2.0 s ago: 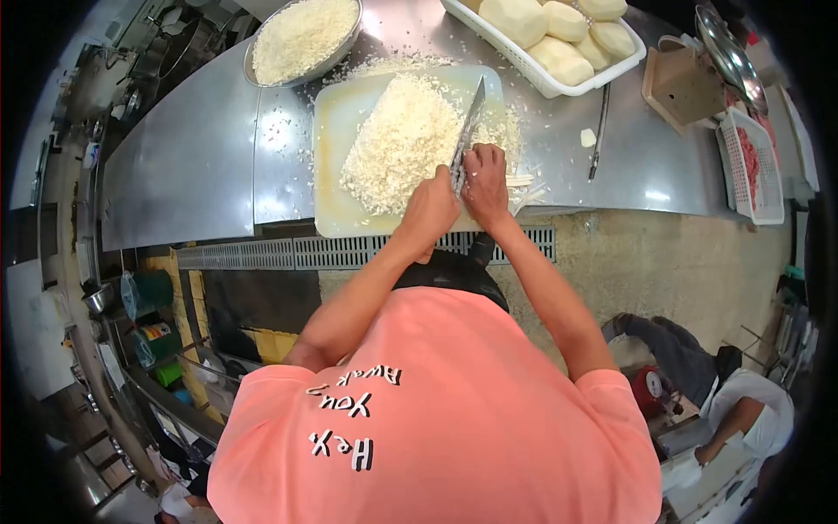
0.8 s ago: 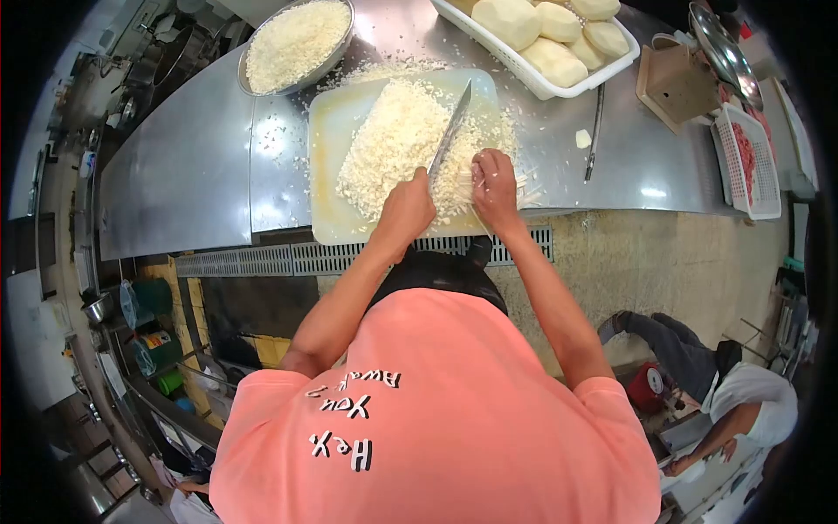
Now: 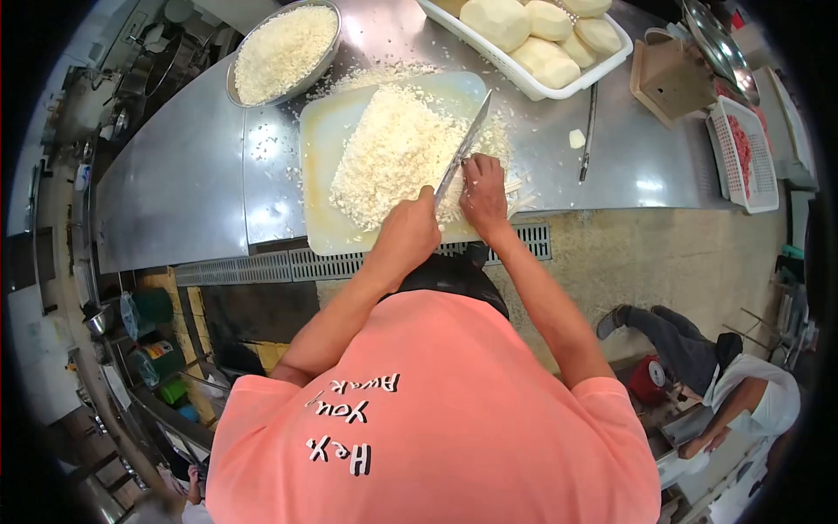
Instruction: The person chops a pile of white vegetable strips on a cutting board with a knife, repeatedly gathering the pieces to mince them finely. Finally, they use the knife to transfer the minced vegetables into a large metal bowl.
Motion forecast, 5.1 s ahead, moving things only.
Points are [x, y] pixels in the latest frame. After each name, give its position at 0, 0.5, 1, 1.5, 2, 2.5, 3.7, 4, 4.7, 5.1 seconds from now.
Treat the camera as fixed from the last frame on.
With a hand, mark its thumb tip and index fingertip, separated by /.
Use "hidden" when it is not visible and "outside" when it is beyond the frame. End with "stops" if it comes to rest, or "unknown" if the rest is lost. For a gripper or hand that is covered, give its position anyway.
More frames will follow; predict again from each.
steel cleaver with wooden handle: [465, 144] [466, 145] [468, 145] [461, 147] [448, 132] [462, 144] [479, 143] [476, 147] [408, 183] [366, 143]
pile of minced white vegetable: [395, 155] [395, 155] [395, 155] [395, 155] [395, 155] [395, 155] [395, 155] [395, 155] [376, 148] [369, 159]
bundle of white vegetable strips: [488, 196] [492, 196] [492, 196] [489, 198] [473, 195] [478, 198] [484, 201] [490, 199] [473, 193] [466, 205]
left hand: [430, 208]/[424, 205] [438, 203]/[431, 201] [447, 203]/[439, 201] [437, 208]/[431, 204] [419, 198]/[413, 188] [429, 203]/[425, 195] [450, 204]/[444, 200] [451, 205]/[444, 200] [366, 222]/[363, 219] [334, 192]/[329, 188]
right hand: [470, 176]/[465, 161] [472, 178]/[468, 163] [474, 180]/[468, 164] [473, 173]/[470, 164] [464, 200]/[472, 160] [463, 195]/[478, 166] [480, 182]/[475, 169] [481, 181]/[476, 170] [489, 160]/[479, 150] [466, 162]/[448, 153]

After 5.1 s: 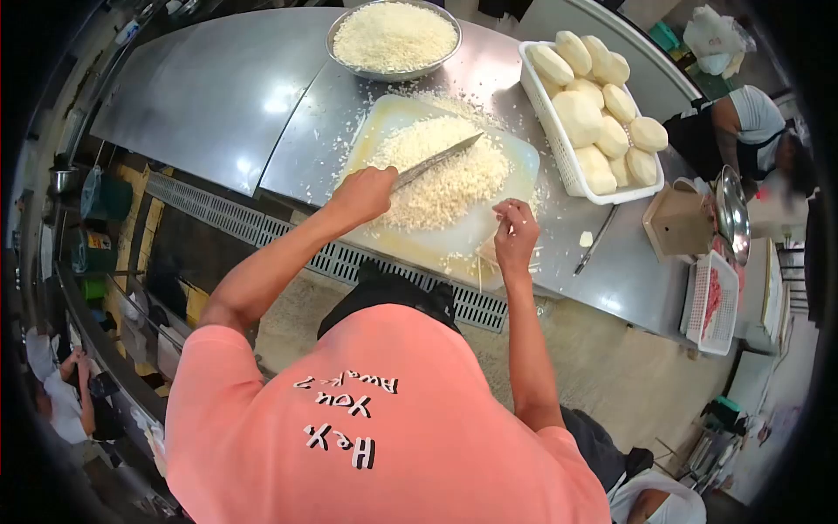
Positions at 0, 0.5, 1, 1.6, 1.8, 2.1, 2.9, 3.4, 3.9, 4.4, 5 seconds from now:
steel cleaver with wooden handle: [437, 159] [419, 146] [450, 120] [372, 154] [405, 134] [441, 137] [435, 135] [458, 155] [454, 156] [461, 155] [506, 194]
pile of minced white vegetable: [437, 173] [426, 170] [425, 178] [417, 179] [427, 174] [437, 173] stops
bundle of white vegetable strips: [490, 252] [490, 252] [490, 252] [490, 252] [490, 252] [490, 252] [493, 246] [491, 235] [488, 233] [486, 236] [486, 240]
left hand: [386, 183]/[383, 178] [367, 178]/[365, 176] [391, 126]/[396, 121] [359, 208]/[355, 211] [388, 196]/[381, 202] [417, 184]/[407, 193] [396, 183]/[387, 185] [415, 187]/[405, 187] [409, 193]/[399, 193] [419, 192]/[411, 187] [460, 233]/[456, 226]
right hand: [507, 217]/[499, 203] [493, 204]/[489, 193] [498, 184]/[499, 168] [462, 136]/[453, 129] [455, 135]/[440, 128] [507, 158]/[502, 143] [482, 254]/[498, 221] [482, 235]/[500, 209] [482, 237]/[498, 213] [479, 231]/[496, 209] [490, 228]/[491, 215]

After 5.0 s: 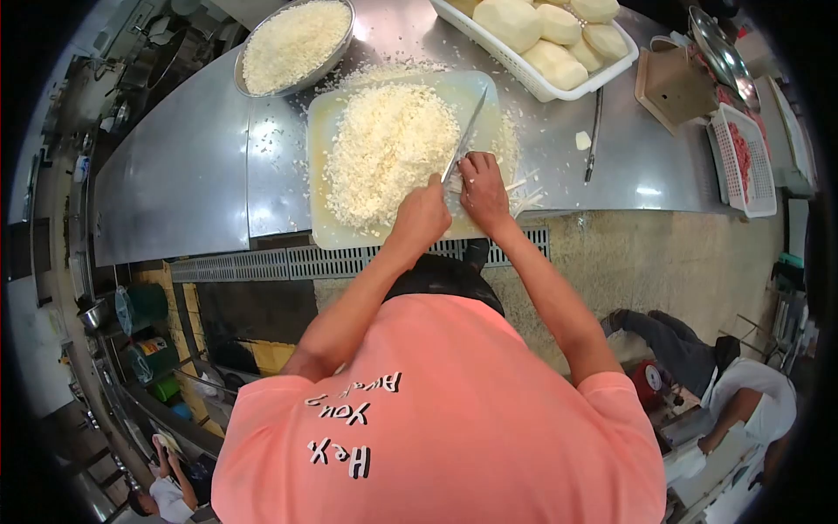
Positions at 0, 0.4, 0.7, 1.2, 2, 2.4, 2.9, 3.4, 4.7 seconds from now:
steel cleaver with wooden handle: [465, 135] [468, 132] [467, 130] [470, 128] [459, 129] [453, 123] [475, 131] [483, 138] [470, 131]
bundle of white vegetable strips: [467, 190] [470, 191] [471, 191] [474, 193] [471, 187] [473, 181] [478, 189] [485, 192] [486, 195]
left hand: [436, 197]/[431, 191] [441, 190]/[437, 185] [444, 188]/[438, 187] [454, 184]/[446, 183] [443, 191]/[436, 188] [433, 177]/[424, 177] [444, 188]/[441, 183] [456, 194]/[449, 192] [441, 186]/[435, 182]
right hand: [468, 176]/[462, 163] [469, 177]/[464, 163] [470, 176]/[465, 162] [472, 180]/[467, 164] [475, 173]/[471, 163] [481, 167]/[473, 157] [481, 178]/[477, 165] [484, 180]/[479, 166] [486, 200]/[488, 166]

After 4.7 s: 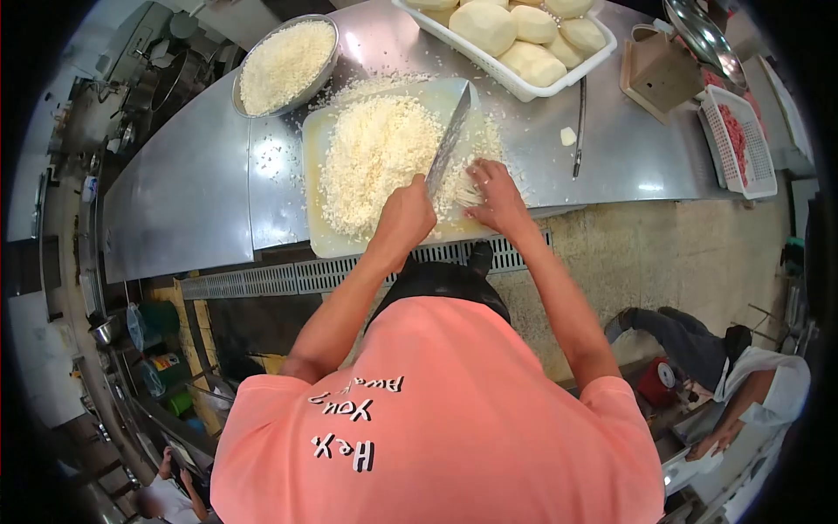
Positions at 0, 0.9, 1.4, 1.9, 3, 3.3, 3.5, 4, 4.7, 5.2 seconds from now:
steel cleaver with wooden handle: [449, 135] [462, 145] [472, 143] [470, 143] [357, 150] [344, 146] [320, 102] [333, 127] [363, 141] [365, 136]
left hand: [425, 190]/[419, 186] [435, 201]/[429, 198] [448, 193]/[443, 190] [450, 195]/[443, 190] [324, 202]/[323, 192] [313, 193]/[312, 184] [290, 158]/[290, 151] [300, 179]/[298, 178] [361, 196]/[359, 201] [345, 185]/[344, 185]
right hand: [472, 201]/[471, 168] [474, 192]/[466, 179] [476, 194]/[468, 180] [477, 193]/[471, 183] [459, 138]/[455, 134] [453, 131]/[447, 124] [457, 134]/[450, 124] [433, 97]/[428, 83] [389, 118]/[376, 100] [478, 218]/[471, 175]

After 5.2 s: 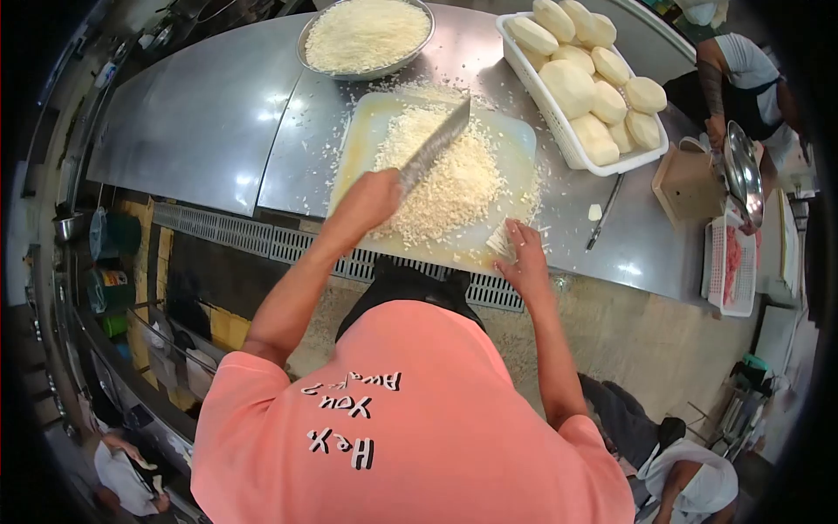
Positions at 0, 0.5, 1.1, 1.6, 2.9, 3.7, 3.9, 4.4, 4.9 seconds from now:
steel cleaver with wooden handle: [435, 144] [432, 133] [377, 177] [445, 143] [519, 188] [522, 186] [524, 186] [515, 187] [527, 197]
bundle of white vegetable strips: [503, 241] [495, 233] [499, 234] [493, 224] [493, 238] [498, 241] stops
left hand: [397, 183]/[393, 182] [386, 162]/[379, 159] [385, 226]/[388, 230] [421, 190]/[409, 192] [485, 226]/[476, 225] [492, 225]/[482, 223] [494, 223]/[484, 220] [476, 225]/[468, 222] [485, 229]/[478, 228]
right hand: [500, 259]/[510, 219] [490, 228]/[495, 208] [513, 252]/[514, 236] [490, 229]/[498, 205] [500, 230]/[500, 218] [505, 231]/[505, 221] [506, 231]/[506, 223] [509, 240]/[507, 227] [510, 237]/[505, 232]

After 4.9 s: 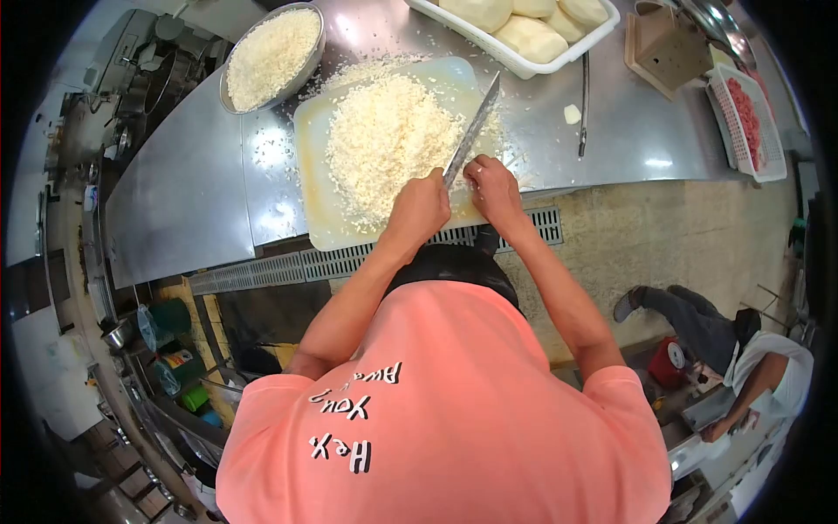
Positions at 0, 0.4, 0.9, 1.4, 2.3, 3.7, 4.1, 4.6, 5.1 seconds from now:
steel cleaver with wooden handle: [473, 130] [482, 127] [483, 126] [491, 136] [483, 136] [447, 163] [420, 216] [368, 143] [351, 122]
pile of minced white vegetable: [392, 144] [392, 144] [392, 144] [392, 144] [392, 144] [379, 148] [367, 150] [361, 147] [368, 145]
left hand: [443, 181]/[437, 183] [453, 181]/[446, 182] [457, 181]/[449, 185] [459, 189]/[452, 190] [450, 187]/[443, 188] [419, 209]/[415, 208] [373, 250]/[360, 246] [330, 191]/[322, 194] [317, 182]/[310, 186]
right hand: [480, 178]/[472, 174] [482, 178]/[473, 174] [484, 180]/[476, 175] [490, 184]/[479, 176] [494, 191]/[486, 185] [530, 161]/[527, 155] [551, 166]/[551, 162] [515, 160]/[514, 156] [524, 171]/[524, 166]

